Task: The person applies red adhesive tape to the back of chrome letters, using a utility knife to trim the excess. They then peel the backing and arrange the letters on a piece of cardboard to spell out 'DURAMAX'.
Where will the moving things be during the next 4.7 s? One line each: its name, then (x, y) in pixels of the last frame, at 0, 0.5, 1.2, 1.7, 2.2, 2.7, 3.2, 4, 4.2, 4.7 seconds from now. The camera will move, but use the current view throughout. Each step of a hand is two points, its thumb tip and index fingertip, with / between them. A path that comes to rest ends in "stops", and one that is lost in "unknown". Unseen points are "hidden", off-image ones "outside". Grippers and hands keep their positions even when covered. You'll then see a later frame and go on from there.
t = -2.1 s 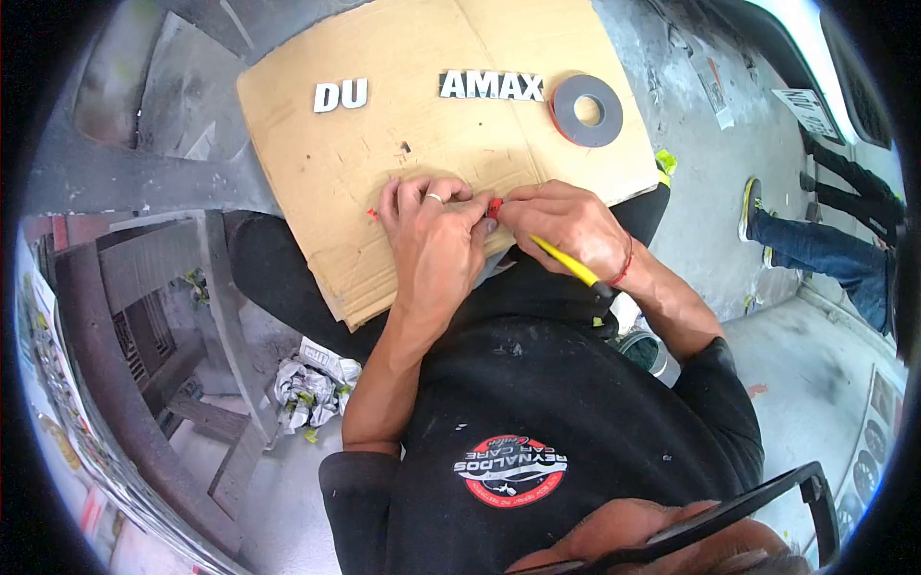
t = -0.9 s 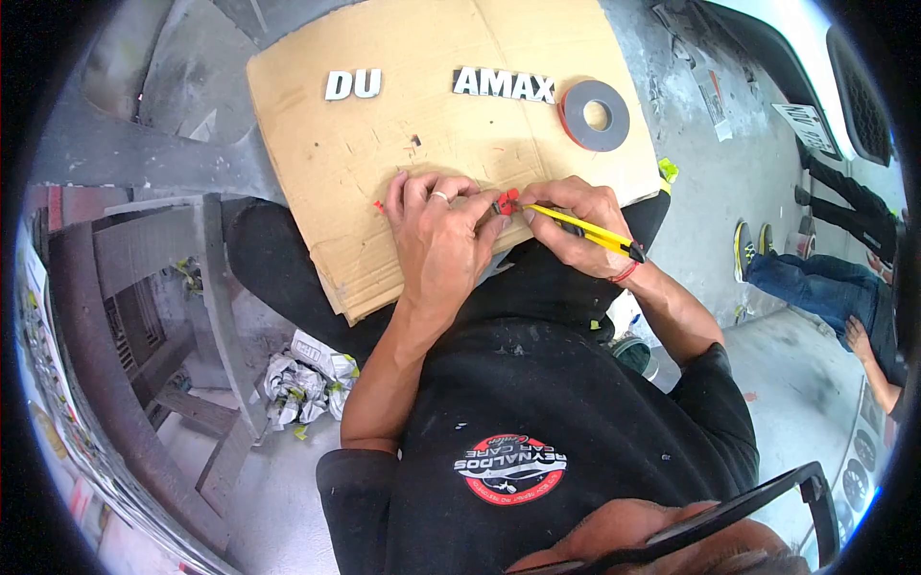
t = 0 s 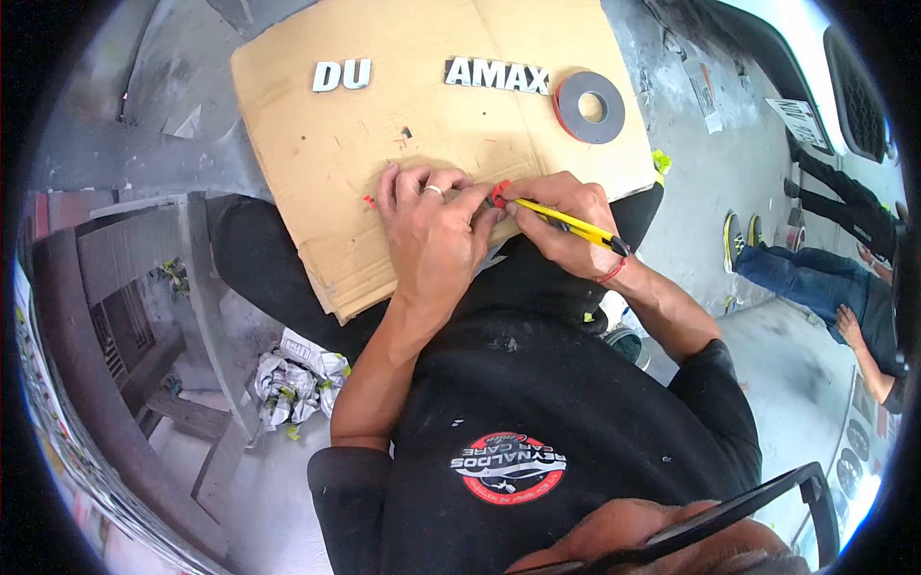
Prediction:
yellow utility knife: (570, 224) (586, 228) (583, 229) (586, 218) (582, 223) (569, 267) (566, 284) (569, 252) (551, 291) (540, 270)
right hand: (519, 212)/(508, 195) (534, 220)/(518, 202) (529, 220)/(516, 204) (528, 217)/(518, 201) (528, 216)/(517, 202) (524, 234)/(511, 212) (531, 236)/(524, 220) (523, 231)/(515, 207) (522, 243)/(510, 222) (523, 238)/(507, 218)

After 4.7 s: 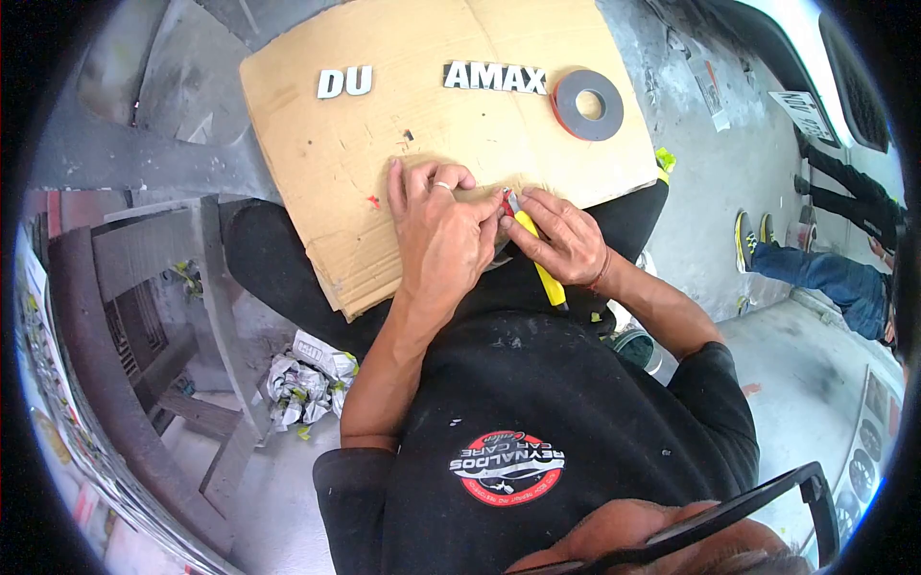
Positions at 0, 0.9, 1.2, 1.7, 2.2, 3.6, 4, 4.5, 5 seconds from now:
yellow utility knife: (543, 267) (588, 208) (586, 206) (571, 157) (577, 165) (578, 179) (575, 186) (620, 187) (596, 233)
right hand: (525, 236)/(508, 216) (530, 207)/(525, 196) (530, 207)/(525, 195) (515, 191)/(513, 185) (521, 185)/(521, 184) (525, 189)/(519, 194) (548, 169)/(520, 193) (604, 154)/(566, 173) (554, 224)/(574, 189)

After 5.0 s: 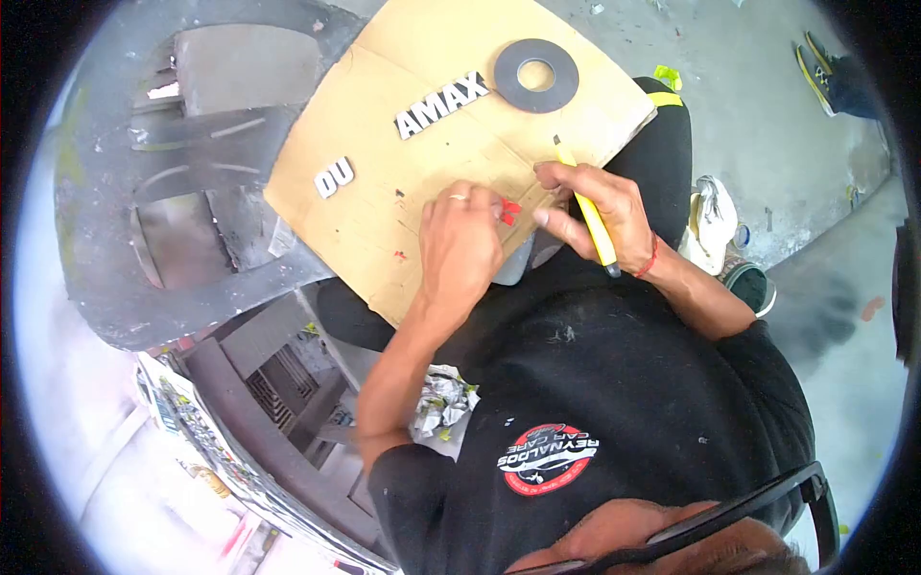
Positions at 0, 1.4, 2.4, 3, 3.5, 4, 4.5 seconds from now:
yellow utility knife: (587, 208) (569, 222) (553, 276) (550, 264) (547, 266) (549, 248) (556, 206)
chrome letter R with red tape backing: (508, 211) (512, 215) (489, 236) (471, 226) (471, 222) (470, 223) (484, 223)
left hand: (492, 211)/(490, 206) (497, 239)/(490, 216) (476, 255)/(463, 219) (466, 235)/(476, 214) (462, 234)/(470, 214) (454, 234)/(475, 218) (475, 231)/(480, 219)
right hand: (540, 219)/(544, 177) (517, 223)/(528, 203) (523, 265)/(521, 250) (516, 241)/(526, 240) (516, 259)/(520, 243) (507, 258)/(509, 233) (499, 220)/(514, 187)

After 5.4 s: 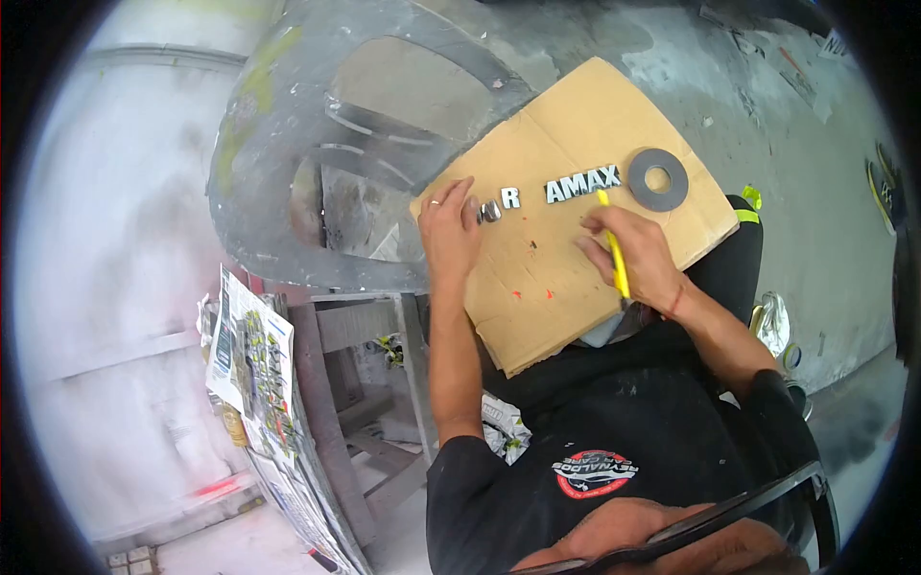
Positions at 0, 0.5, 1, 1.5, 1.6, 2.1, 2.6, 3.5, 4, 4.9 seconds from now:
yellow utility knife: (614, 250) (515, 184) (498, 198) (524, 202) (525, 207) (511, 192) (511, 186) (678, 258) (644, 250) (602, 246)
chrome letter R with red tape backing: (509, 198) (509, 198) (509, 198) (529, 192) (529, 192) (512, 180) stops
chrome letter U: (491, 211) (462, 211) (468, 216) (484, 200) (483, 200) (486, 193) stops
chrome AMAX letter strip: (583, 184) (583, 184) (583, 184) (583, 184) (583, 184) hidden hidden (588, 208) (592, 226) (595, 221)
left hand: (476, 205)/(466, 181) (474, 223)/(458, 199) (472, 231)/(460, 205) (493, 218)/(473, 188) (487, 221)/(466, 194) (483, 216)/(470, 192) (489, 208)/(472, 188) (565, 230)/(558, 205) (567, 252)/(563, 232) (566, 253)/(565, 239)
right hand: (586, 238)/(591, 223) (506, 200)/(495, 176) (495, 200)/(477, 184) (516, 212)/(509, 190) (518, 209)/(507, 190) (509, 192)/(494, 173) (515, 183)/(493, 169) (645, 245)/(644, 225) (638, 246)/(621, 201) (616, 270)/(600, 227)

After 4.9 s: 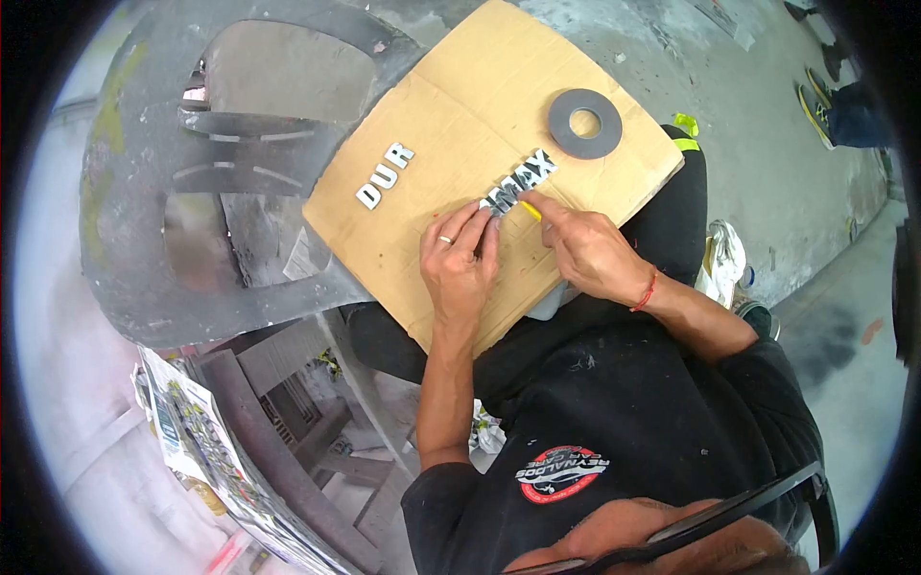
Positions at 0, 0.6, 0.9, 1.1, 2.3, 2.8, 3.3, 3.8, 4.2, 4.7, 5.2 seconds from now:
chrome AMAX letter strip: (518, 183) (518, 184) (523, 182) (535, 180) (551, 184) (540, 180) (531, 174) (555, 184) (550, 181) (533, 177) (533, 194)
left hand: (489, 225)/(485, 210) (489, 223)/(485, 208) (491, 225)/(486, 212) (500, 214)/(495, 204) (500, 215)/(496, 202) (489, 208)/(477, 195) (479, 205)/(466, 194) (501, 212)/(491, 201) (500, 210)/(485, 199) (479, 206)/(474, 200) (491, 231)/(482, 221)
right hand: (552, 233)/(525, 188) (539, 240)/(513, 196) (533, 239)/(511, 211) (543, 237)/(520, 210) (531, 236)/(518, 199) (514, 233)/(513, 229) (523, 238)/(507, 234) (514, 234)/(503, 230) (516, 236)/(503, 231) (516, 233)/(511, 226) (558, 241)/(543, 201)

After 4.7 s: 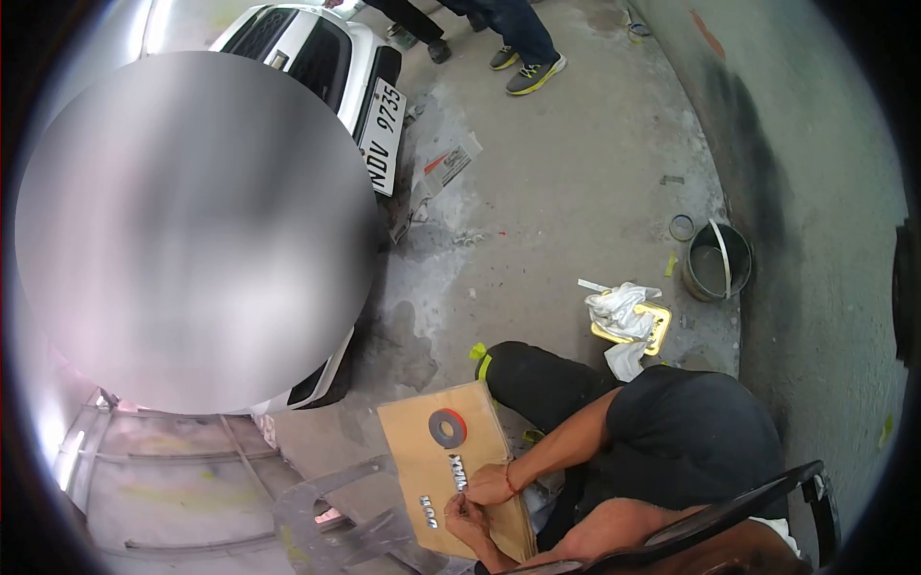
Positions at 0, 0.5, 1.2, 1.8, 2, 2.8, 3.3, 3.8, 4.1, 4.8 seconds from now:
yellow utility knife: hidden (461, 489) (470, 494) (478, 499) (480, 501) (453, 495) (436, 491) (449, 487) (452, 501) hidden
chrome AMAX letter strip: (458, 473) (446, 494) (440, 496) (439, 496) (441, 496) (439, 495) (440, 499) (450, 509) (448, 504) (445, 500)
left hand: (466, 498)/(463, 496) (466, 511)/(459, 510) (460, 511)/(451, 508) (461, 511)/(453, 509) (462, 511)/(454, 508) (463, 511)/(453, 508) (461, 514)/(452, 511) (467, 519)/(456, 514) stops
right hand: (478, 500)/(480, 496) (484, 492)/(462, 484) (478, 502)/(452, 498) (479, 509)/(460, 502) (496, 505)/(469, 502) (477, 504)/(457, 501) (464, 499)/(441, 496) (467, 490)/(458, 491) (478, 502)/(443, 495) (478, 509)/(458, 506)

